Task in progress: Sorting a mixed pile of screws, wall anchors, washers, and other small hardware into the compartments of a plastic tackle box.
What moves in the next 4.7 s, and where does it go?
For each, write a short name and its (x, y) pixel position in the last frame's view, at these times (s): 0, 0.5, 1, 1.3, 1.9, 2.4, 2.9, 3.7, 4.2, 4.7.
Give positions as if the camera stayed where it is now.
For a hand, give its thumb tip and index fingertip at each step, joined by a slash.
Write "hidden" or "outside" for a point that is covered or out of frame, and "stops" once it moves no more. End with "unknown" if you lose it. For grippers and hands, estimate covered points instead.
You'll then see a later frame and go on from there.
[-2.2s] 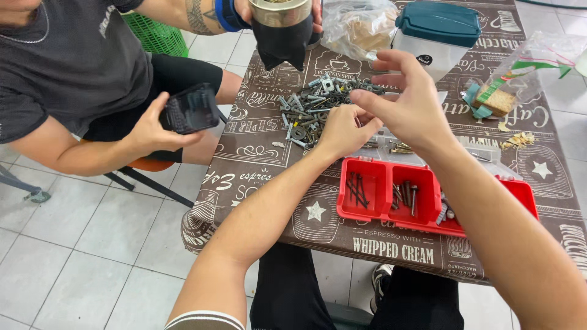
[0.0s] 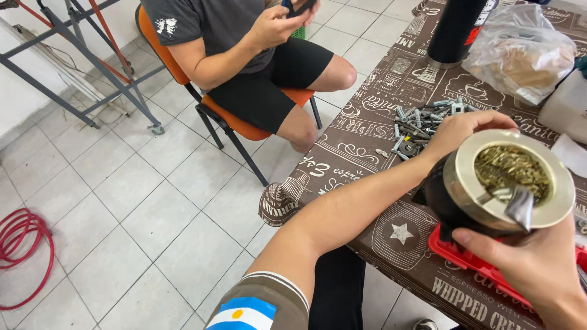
black mate cup with metal rim and straw: (500, 188) (478, 244) (463, 281) (511, 296) (585, 311) (517, 280) (462, 245) (427, 257) (429, 250) (458, 258)
left hand: (513, 138)/(519, 130) (512, 138)/(510, 144) (506, 138)/(503, 142) (505, 138)/(503, 143) (511, 139)/(506, 149) (514, 138)/(510, 149) (490, 97)/(472, 129) (480, 111)/(457, 126) (445, 149)/(427, 141) (463, 119)/(443, 128)

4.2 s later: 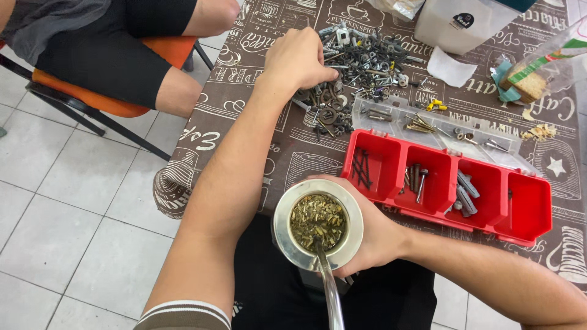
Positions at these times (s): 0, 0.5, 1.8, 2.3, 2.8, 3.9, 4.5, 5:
black mate cup with metal rim and straw: (317, 225) (331, 241) (358, 242) (352, 233) (364, 227) (366, 233) (365, 231) (358, 234)
left hand: (337, 81)/(318, 75) (347, 42)/(330, 57) (377, 67)/(356, 80) (382, 70)/(360, 83) (378, 70)/(359, 83) (375, 66)/(356, 79) (375, 66)/(357, 79) (371, 69)/(352, 80)
right hand: (327, 278)/(312, 183) (353, 301)/(325, 191) (398, 312)/(352, 188) (389, 302)/(347, 183) (400, 301)/(347, 183) (403, 307)/(348, 188) (403, 305)/(349, 186) (397, 303)/(348, 184)

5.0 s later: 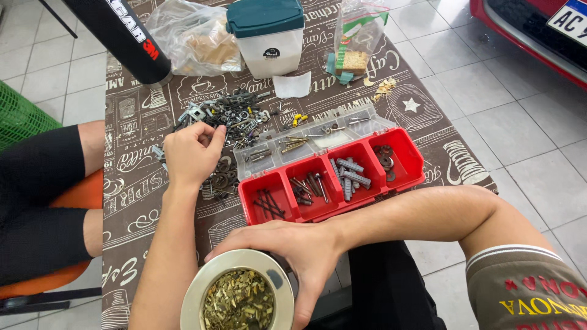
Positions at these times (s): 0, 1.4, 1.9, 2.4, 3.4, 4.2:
black mate cup with metal rim and straw: (238, 298) (245, 273) (246, 280) (239, 301) (238, 318) (244, 279)
right hand: outside/(213, 260) (273, 324)/(215, 242) outside/(212, 249) outside/(212, 261) outside/(207, 272) (281, 320)/(220, 237)

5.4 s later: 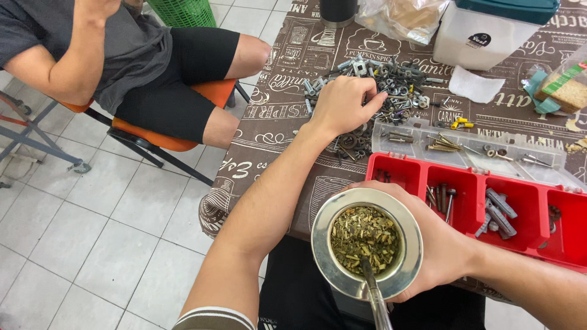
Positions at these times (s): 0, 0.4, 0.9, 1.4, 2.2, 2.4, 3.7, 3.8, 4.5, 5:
black mate cup with metal rim and straw: (366, 242) (366, 241) (366, 246) (361, 251) (364, 253) (364, 252) (362, 251) (363, 252) (360, 239) (366, 209)
left hand: (384, 98)/(368, 110) (384, 98)/(368, 110) (385, 98)/(368, 111) (385, 99)/(367, 112) (385, 99)/(367, 111) (385, 97)/(367, 110) (386, 97)/(369, 109) (386, 97)/(369, 109) (404, 102)/(407, 69) (396, 92)/(388, 95)
right hand: (385, 301)/(358, 191) (386, 303)/(359, 190) (391, 306)/(357, 194) (385, 308)/(349, 202) (390, 310)/(346, 205) (392, 312)/(349, 203) (396, 312)/(351, 202) (398, 315)/(352, 201) (390, 296)/(349, 200) (387, 257)/(351, 189)

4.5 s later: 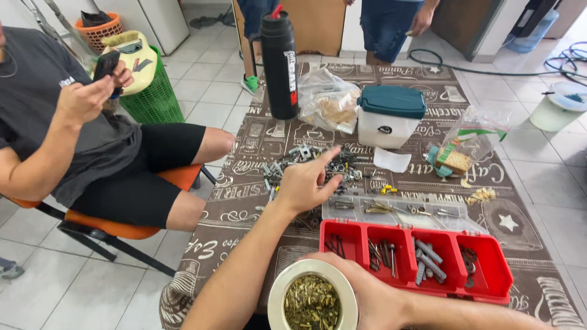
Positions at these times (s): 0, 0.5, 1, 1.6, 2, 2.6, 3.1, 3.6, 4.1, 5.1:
black mate cup with metal rim and straw: (313, 300) (314, 273) (328, 284) (348, 300) (342, 313) (327, 304) (329, 303) (328, 309) (332, 287) (326, 307)
left hand: (339, 184)/(337, 161) (333, 177)/(328, 179) (320, 161)/(313, 166) (317, 155)/(326, 149) (346, 172)/(310, 130) (332, 177)/(327, 182) (332, 177)/(327, 185) (333, 174)/(319, 151) (336, 175)/(333, 184) (325, 169)/(325, 176)
right hand: outside/(303, 267) (335, 313)/(303, 257) (322, 296)/(286, 238) outside/(329, 259) outside/(322, 270) outside/(313, 262) outside/(316, 258) outside/(314, 266) outside/(322, 246) outside/(314, 262)

